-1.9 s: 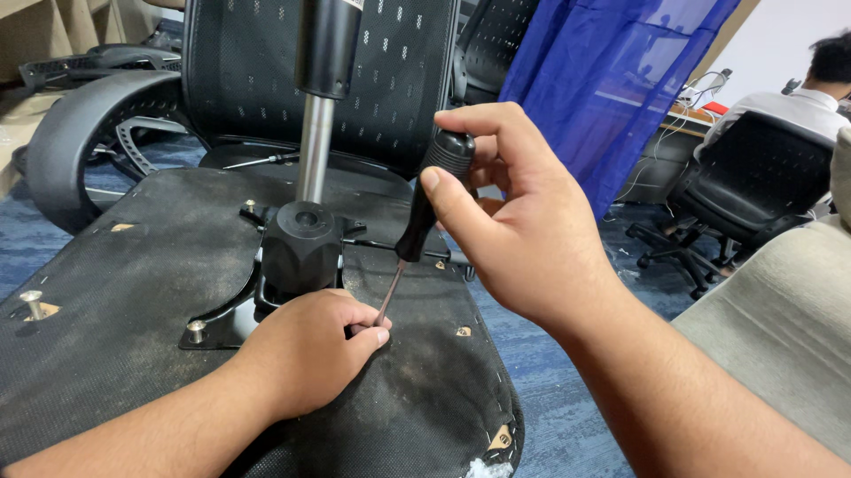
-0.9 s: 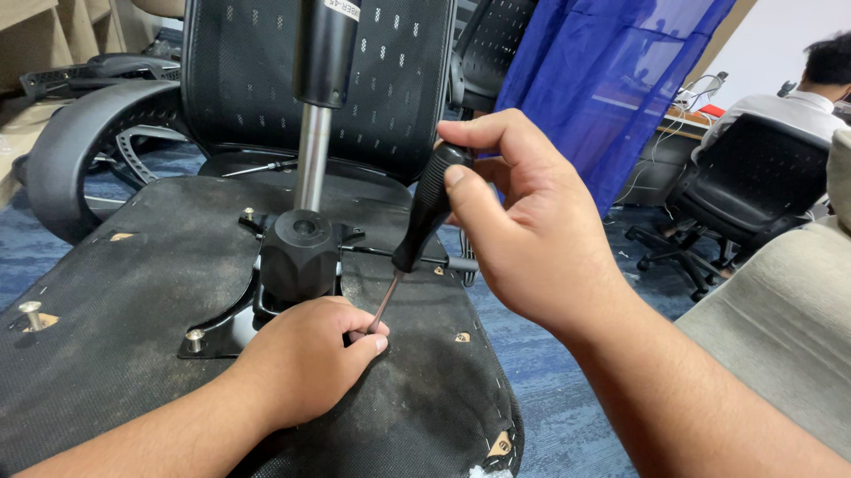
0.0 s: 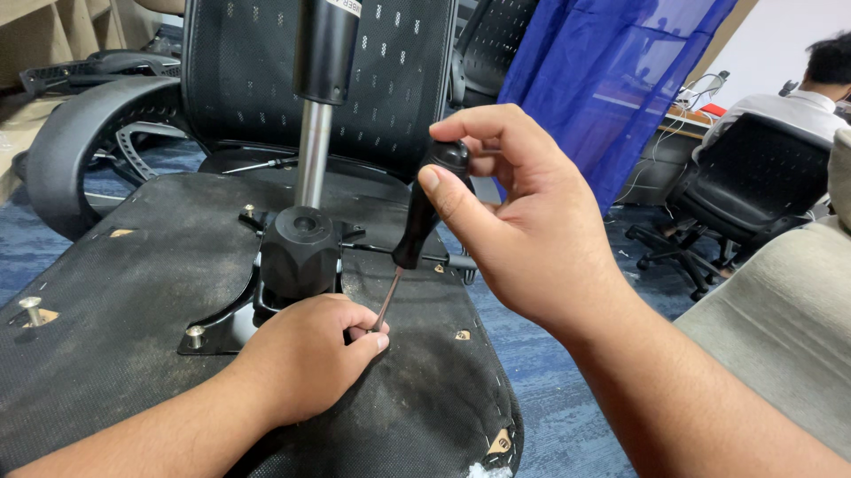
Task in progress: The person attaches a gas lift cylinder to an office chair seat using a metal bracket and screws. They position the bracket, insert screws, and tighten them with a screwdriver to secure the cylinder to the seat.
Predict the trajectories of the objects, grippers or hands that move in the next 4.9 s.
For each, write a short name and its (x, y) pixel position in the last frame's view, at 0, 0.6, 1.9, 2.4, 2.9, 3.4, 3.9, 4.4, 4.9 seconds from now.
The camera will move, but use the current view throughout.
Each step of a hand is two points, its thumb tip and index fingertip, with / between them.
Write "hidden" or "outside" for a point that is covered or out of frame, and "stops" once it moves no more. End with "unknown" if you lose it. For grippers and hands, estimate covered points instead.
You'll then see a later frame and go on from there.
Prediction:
right hand: (430, 182)/(439, 141) (446, 174)/(443, 140) (428, 175)/(440, 141) (447, 170)/(440, 142) (430, 179)/(437, 146) (428, 178)/(440, 151) (442, 178)/(433, 145) (423, 179)/(433, 145) (439, 176)/(430, 148)

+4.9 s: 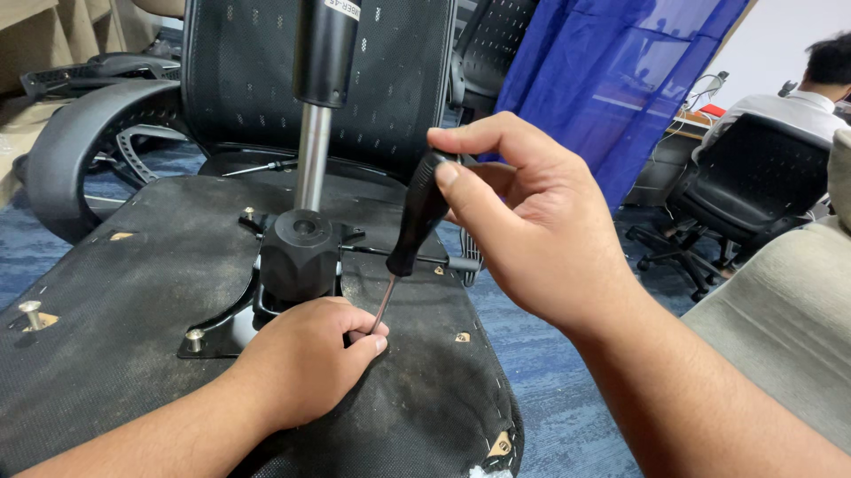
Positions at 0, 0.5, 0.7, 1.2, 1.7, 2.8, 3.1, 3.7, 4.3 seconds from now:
right hand: (440, 178)/(430, 150) (437, 183)/(433, 145) (424, 185)/(439, 149) (444, 186)/(442, 153) (424, 184)/(436, 152) (437, 183)/(445, 157) (431, 181)/(442, 155) (439, 184)/(435, 147) (440, 184)/(432, 149)

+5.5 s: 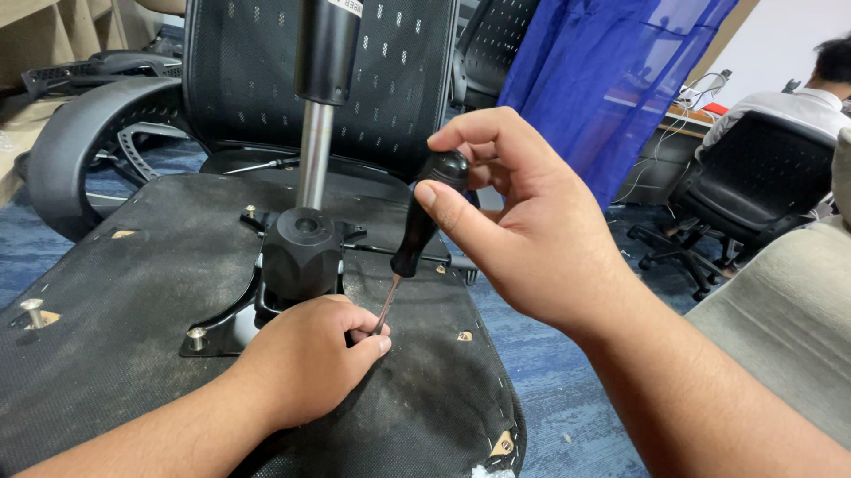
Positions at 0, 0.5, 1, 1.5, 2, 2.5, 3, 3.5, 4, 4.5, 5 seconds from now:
left hand: (391, 345)/(379, 341) (392, 344)/(380, 341) (389, 341)/(382, 326) (380, 341)/(384, 320) (381, 340)/(385, 316) (385, 344)/(385, 320) stops
right hand: (416, 192)/(429, 143) (439, 188)/(443, 152) (442, 186)/(452, 148) (442, 178)/(454, 156) (451, 177)/(449, 148) (446, 185)/(450, 155) (468, 177)/(450, 154) (451, 180)/(450, 148) (449, 185)/(455, 162) (458, 178)/(450, 157) (441, 188)/(450, 166)

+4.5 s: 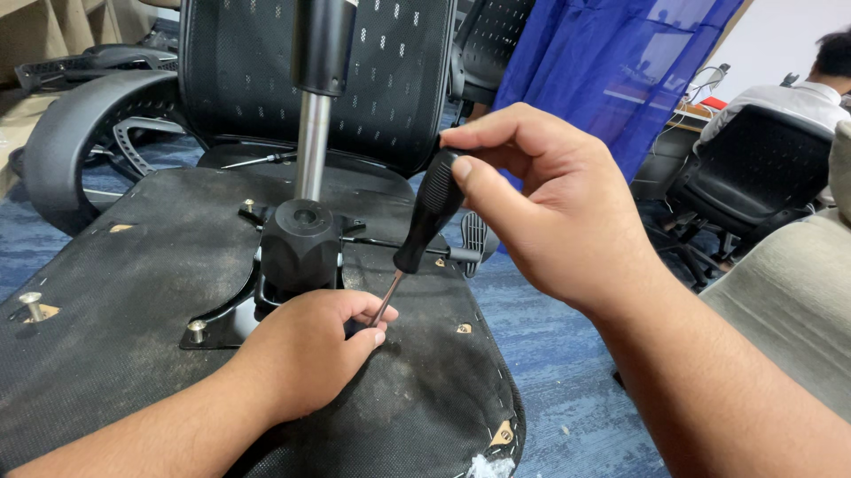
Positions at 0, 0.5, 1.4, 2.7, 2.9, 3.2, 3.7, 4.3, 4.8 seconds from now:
right hand: (459, 168)/(450, 147) (441, 178)/(450, 156) (446, 169)/(452, 143) (462, 169)/(449, 151) (439, 173)/(446, 152) (449, 169)/(450, 149) (446, 179)/(449, 160) (439, 182)/(446, 155) (455, 172)/(445, 147)

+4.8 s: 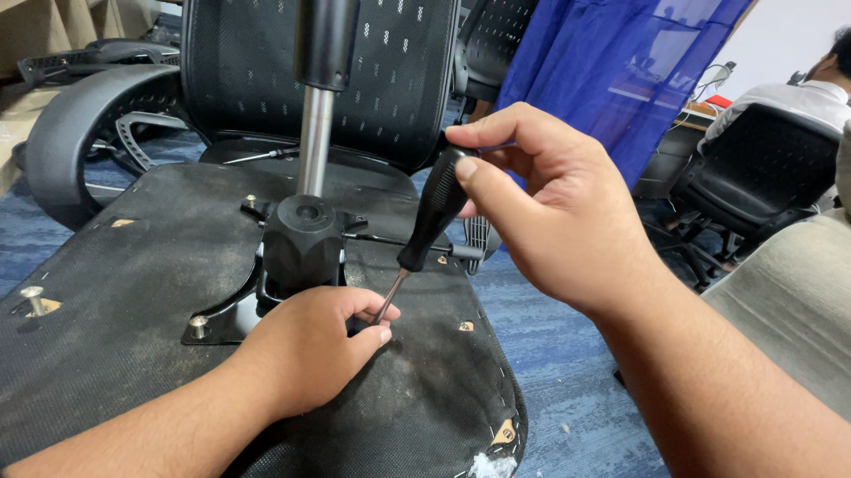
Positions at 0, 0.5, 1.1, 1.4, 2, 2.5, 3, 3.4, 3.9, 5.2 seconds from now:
right hand: (459, 167)/(449, 143) (450, 183)/(445, 143) (454, 173)/(451, 147) (454, 171)/(452, 147) (443, 175)/(456, 153) (446, 180)/(446, 146) (442, 185)/(444, 144) (454, 180)/(447, 138) (456, 187)/(447, 143) (467, 182)/(449, 149)

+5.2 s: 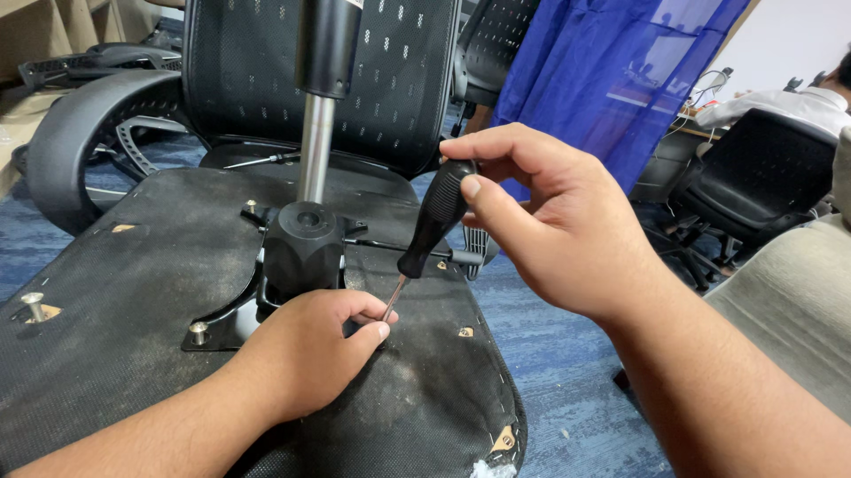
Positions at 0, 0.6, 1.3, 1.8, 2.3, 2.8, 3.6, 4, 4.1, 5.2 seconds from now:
right hand: (466, 188)/(449, 155) (464, 182)/(451, 153) (463, 184)/(441, 153) (455, 189)/(451, 156) (453, 196)/(449, 165) (459, 189)/(450, 162) (455, 189)/(446, 158) (455, 186)/(446, 159) (447, 192)/(446, 159) (459, 224)/(453, 198)

